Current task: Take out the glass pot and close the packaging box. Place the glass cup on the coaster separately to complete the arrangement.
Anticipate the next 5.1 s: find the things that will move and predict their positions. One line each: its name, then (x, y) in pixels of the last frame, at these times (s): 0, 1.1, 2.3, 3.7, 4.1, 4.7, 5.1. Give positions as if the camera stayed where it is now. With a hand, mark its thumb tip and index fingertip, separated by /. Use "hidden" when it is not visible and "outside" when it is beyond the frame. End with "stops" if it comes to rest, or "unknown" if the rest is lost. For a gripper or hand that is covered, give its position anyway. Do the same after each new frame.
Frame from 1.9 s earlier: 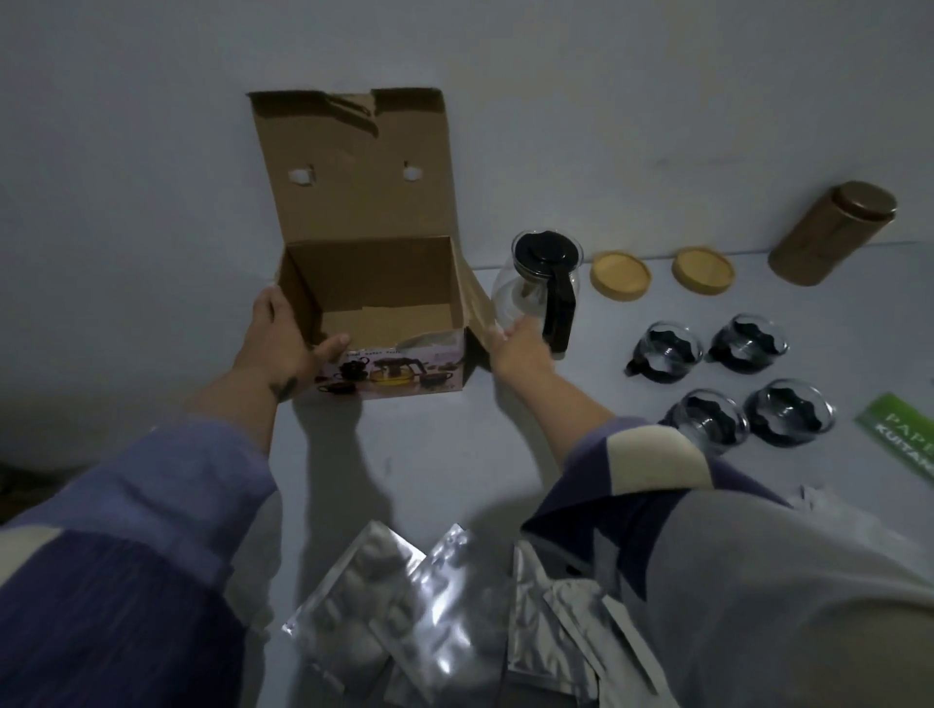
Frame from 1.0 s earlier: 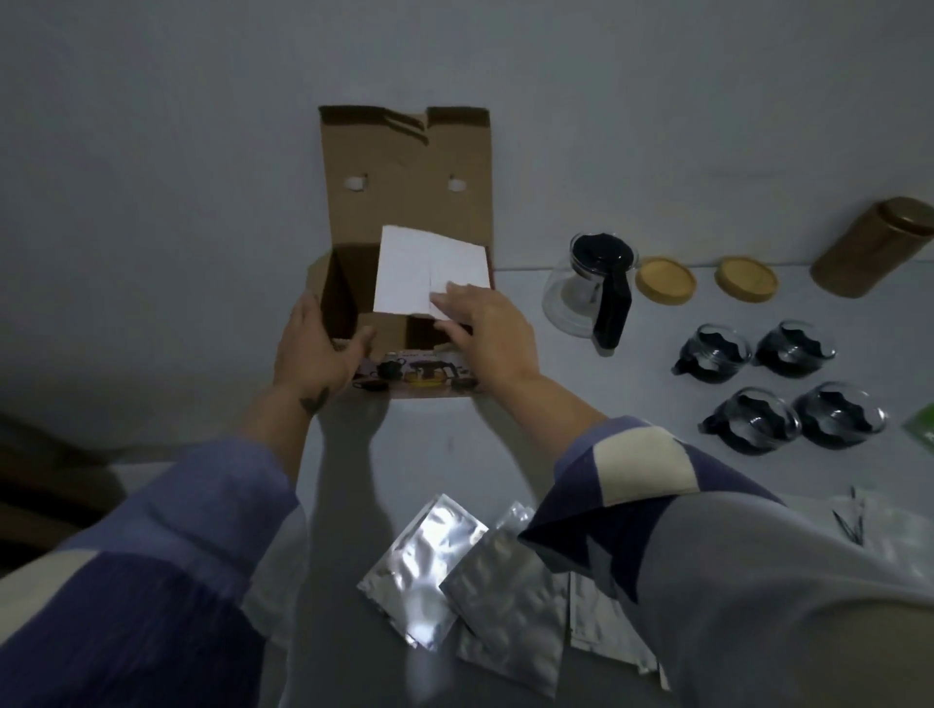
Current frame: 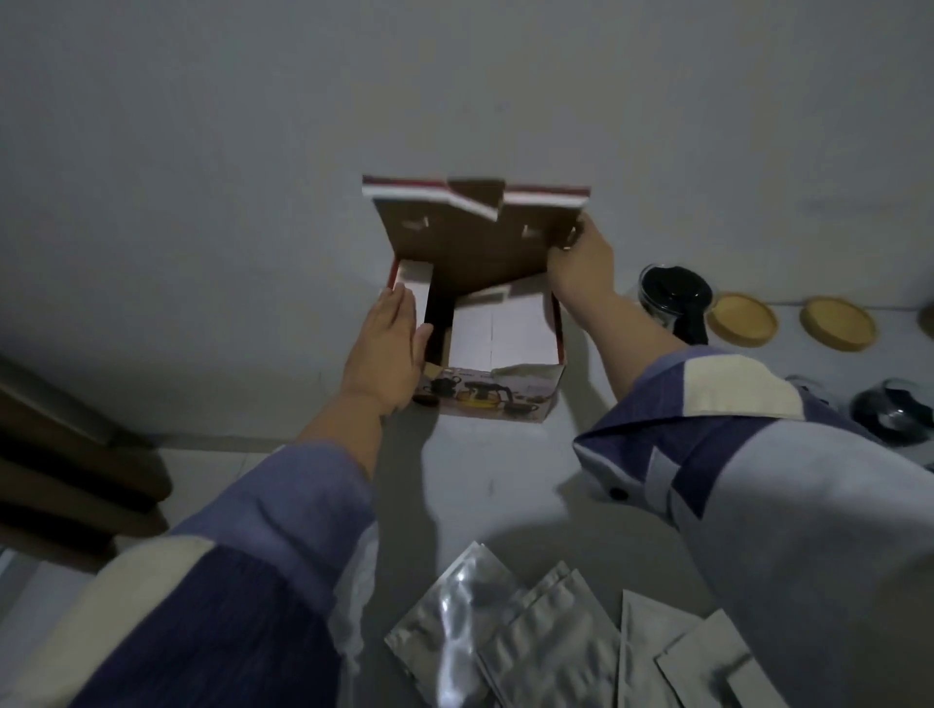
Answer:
red cardboard packaging box: (479, 321) (471, 320) (451, 307) stops
round wooden coaster: (741, 317) (741, 317) (741, 317) (742, 338) (744, 382) (782, 393) (782, 393)
left hand: (423, 318)/(405, 284) (414, 322)/(407, 293) (652, 386)/(662, 375) (704, 457)/(699, 422) (699, 460)/(695, 426) (705, 466)/(697, 429) (711, 463)/(701, 425)
right hand: (559, 245)/(558, 224) (543, 336)/(544, 301) (788, 334)/(757, 331) (778, 340)/(773, 344) (786, 372)/(787, 381) (828, 445)/(862, 404) (803, 520)/(870, 483)

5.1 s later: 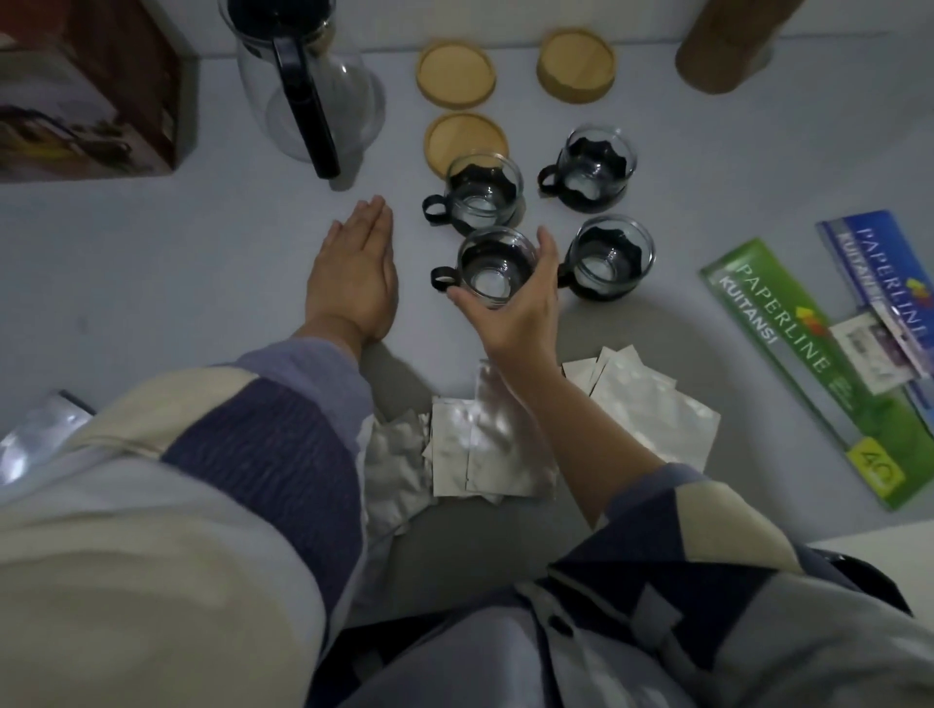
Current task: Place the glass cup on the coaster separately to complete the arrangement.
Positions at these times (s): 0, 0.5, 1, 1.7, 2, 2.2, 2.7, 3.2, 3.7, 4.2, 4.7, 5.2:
round wooden coaster: (576, 63) (576, 63) (576, 63) (576, 63) (576, 63) (576, 63) (576, 63) (576, 63) (576, 63) (576, 63) (583, 53) (593, 42)
glass cup with black handle: (495, 266) (478, 197) (447, 47) (456, 43) stops
glass cup with black handle: (482, 193) (482, 193) (482, 193) (482, 193) (482, 193) (482, 197) (482, 163) (469, 108) stops
left hand: (382, 243)/(379, 200) (378, 246)/(377, 200) (377, 249)/(379, 208) (380, 249)/(381, 210) (385, 251)/(384, 211) (388, 252)/(386, 212) (391, 242)/(388, 203) (388, 238)/(386, 195) (388, 239)/(387, 198) (506, 228)/(499, 191) (518, 224)/(506, 184) (518, 221)/(506, 186)
right hand: (452, 289)/(540, 239) (431, 221)/(502, 168) (408, 56)/(477, 18) (424, 24)/outside (425, 172)/(516, 105) (434, 219)/(522, 158) (448, 186)/(520, 139) (438, 131)/(505, 78) (433, 144)/(527, 70) (619, 65)/(629, 41) (604, 60)/(615, 74) (616, 73)/(616, 73)

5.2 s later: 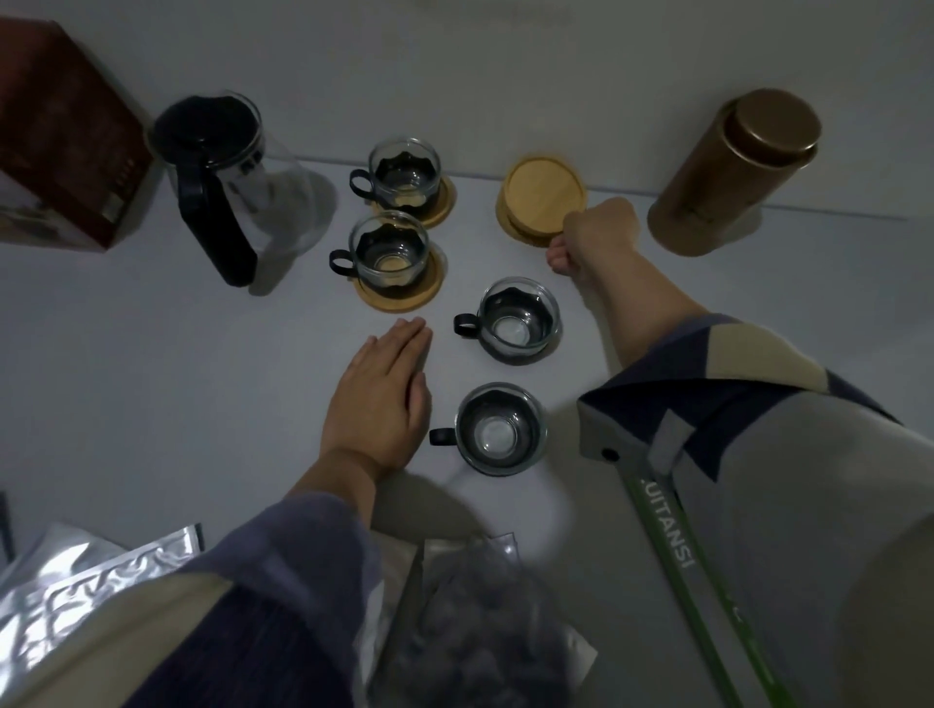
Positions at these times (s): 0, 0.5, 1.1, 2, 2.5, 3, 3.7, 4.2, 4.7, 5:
round wooden coaster: (544, 197) (530, 263) (533, 282) stops
glass cup with black handle: (498, 428) (498, 428) (498, 428) (524, 425) (551, 195) (541, 188) stops
glass cup with black handle: (517, 318) (517, 318) (517, 318) (517, 318) (517, 318) (517, 318) (522, 333) (534, 300) (548, 264) (547, 263)
right hand: (570, 227)/(566, 230) (562, 281)/(568, 280) (576, 286)/(588, 287) (477, 459)/(556, 400) (513, 217)/(585, 177) (501, 213)/(588, 165) (477, 368)/(561, 307) (496, 326)/(565, 283) (514, 286)/(577, 244) (511, 294)/(576, 251)

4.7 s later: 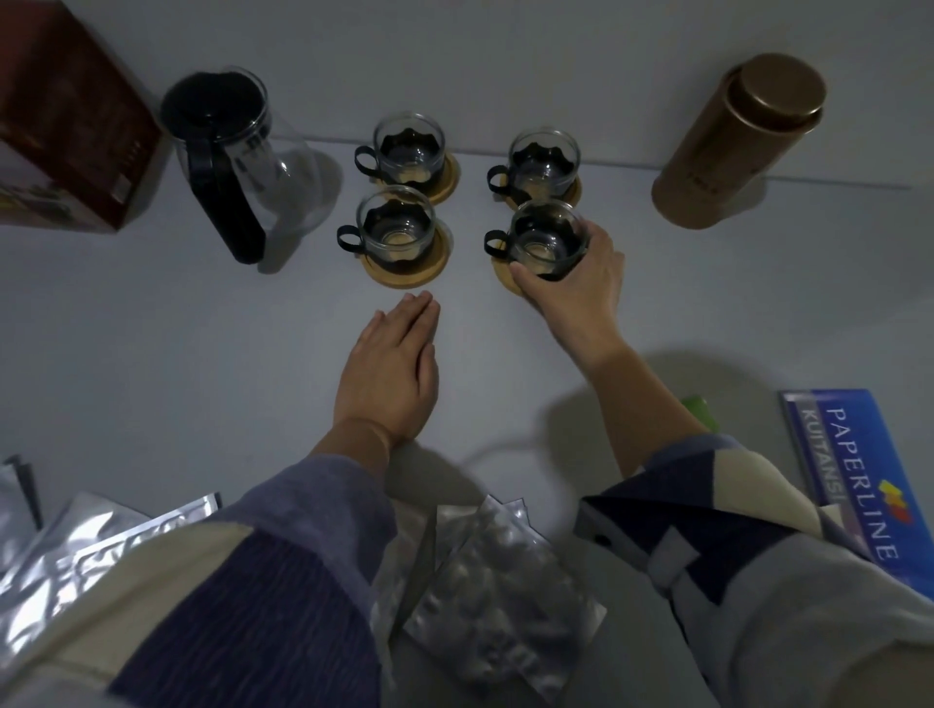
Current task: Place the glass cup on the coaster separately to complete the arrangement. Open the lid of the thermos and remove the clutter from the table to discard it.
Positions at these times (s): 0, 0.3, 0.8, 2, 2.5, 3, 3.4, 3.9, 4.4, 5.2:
round bronze thermos lid: (779, 90) (779, 90) (779, 90) (793, 42) (758, 232) (690, 291) stops
bunch of silver foil packets: (482, 591) (482, 591) (482, 591) (482, 591) (482, 591) (482, 591) (482, 591) (354, 589) (311, 589) (85, 590)
left hand: (429, 342)/(432, 301) (428, 340)/(432, 299) (466, 252)/(471, 232) (776, 178)/(728, 119) (774, 178)/(722, 121) (771, 176)/(687, 87) (621, 285)/(596, 204) (367, 607)/(352, 508) (362, 598)/(340, 495) outside
right hand: (513, 263)/(574, 221) (510, 270)/(573, 228) (714, 205)/(733, 152) (790, 33)/(774, 32) (747, 234)/(770, 211) (674, 304)/(691, 271) (622, 370)/(636, 297) (451, 627)/(516, 503) (474, 601)/(507, 537) (237, 614)/(353, 548)

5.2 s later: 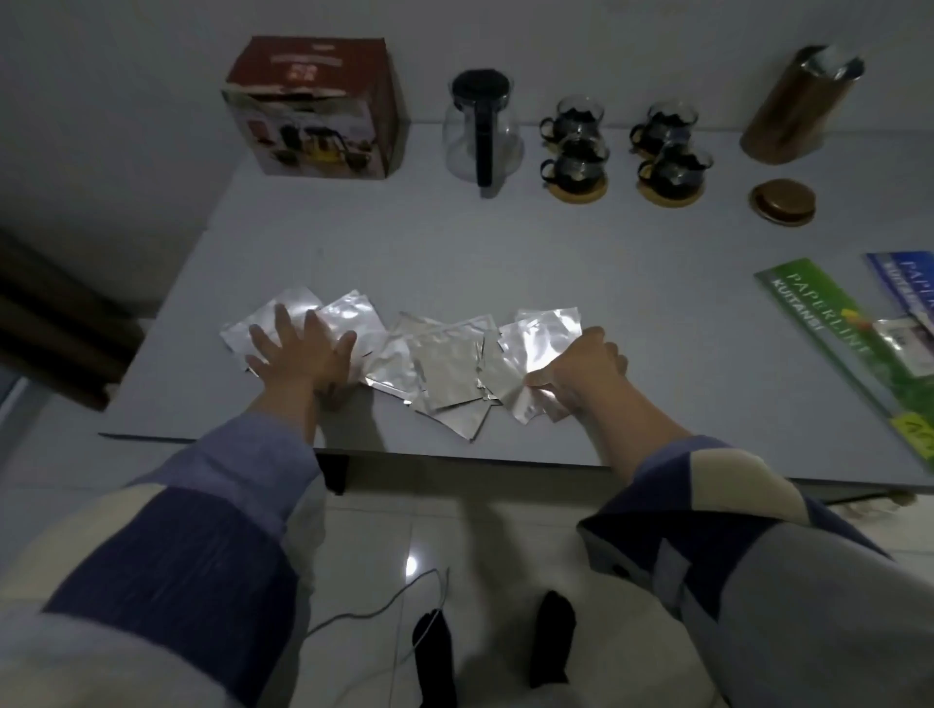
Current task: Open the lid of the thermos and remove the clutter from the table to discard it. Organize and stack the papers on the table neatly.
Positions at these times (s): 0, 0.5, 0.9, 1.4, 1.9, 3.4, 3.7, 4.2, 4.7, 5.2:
bunch of silver foil packets: (430, 358) (423, 354) (438, 355) (447, 361) (436, 360) outside (856, 682) stops
green Paperline receipt book: (854, 350) (854, 350) (854, 350) (854, 350) (854, 350) (854, 350) (854, 350) (854, 350) (854, 350) (830, 373)
small white and purple packet: (909, 345) (909, 345) (909, 345) (909, 345) (909, 345) (909, 345) (909, 345) (909, 345) (909, 345) (896, 329)
left hand: (350, 333)/(306, 310) (355, 337)/(328, 321) (397, 363)/(360, 343) (396, 371)/(369, 326) (394, 377)/(371, 358) outside outside outside outside/(885, 289) (809, 321)/(767, 264)
right hand: (523, 374)/(585, 344) (441, 377)/(509, 345) (406, 381)/(469, 344) (404, 385)/(482, 325) (413, 370)/(463, 314) outside outside outside outside (891, 325)/(917, 322)

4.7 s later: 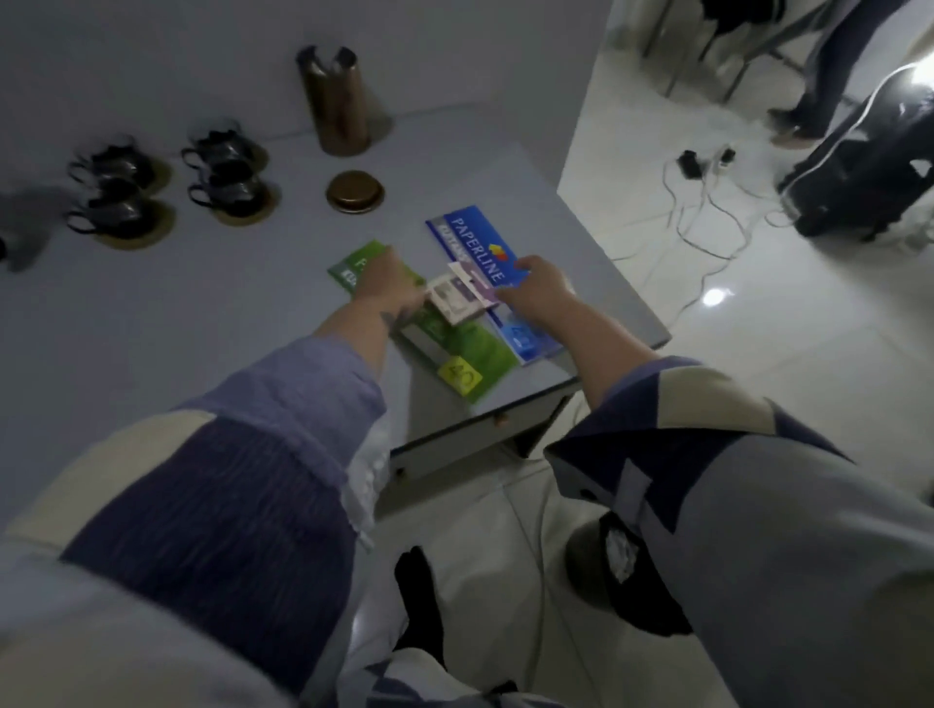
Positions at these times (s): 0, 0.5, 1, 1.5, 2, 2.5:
green Paperline receipt book: (433, 328) (436, 334) (435, 340) (424, 328) (418, 239) (433, 184)
blue Paperline receipt book: (489, 277) (489, 277) (489, 277) (487, 261) (460, 252) (456, 173)
small white and purple packet: (458, 293) (448, 283) (466, 244) (463, 209) (440, 162) (438, 96)
left hand: (432, 288)/(396, 260) (386, 300)/(345, 257) (377, 292)/(349, 255) (359, 267)/(346, 264) (406, 147)/(404, 154) (416, 93)/(422, 97)
right hand: (490, 288)/(515, 264) (439, 284)/(472, 271) (445, 258)/(496, 246) (457, 224)/(488, 187) (428, 171)/(450, 158) (432, 104)/(456, 99)

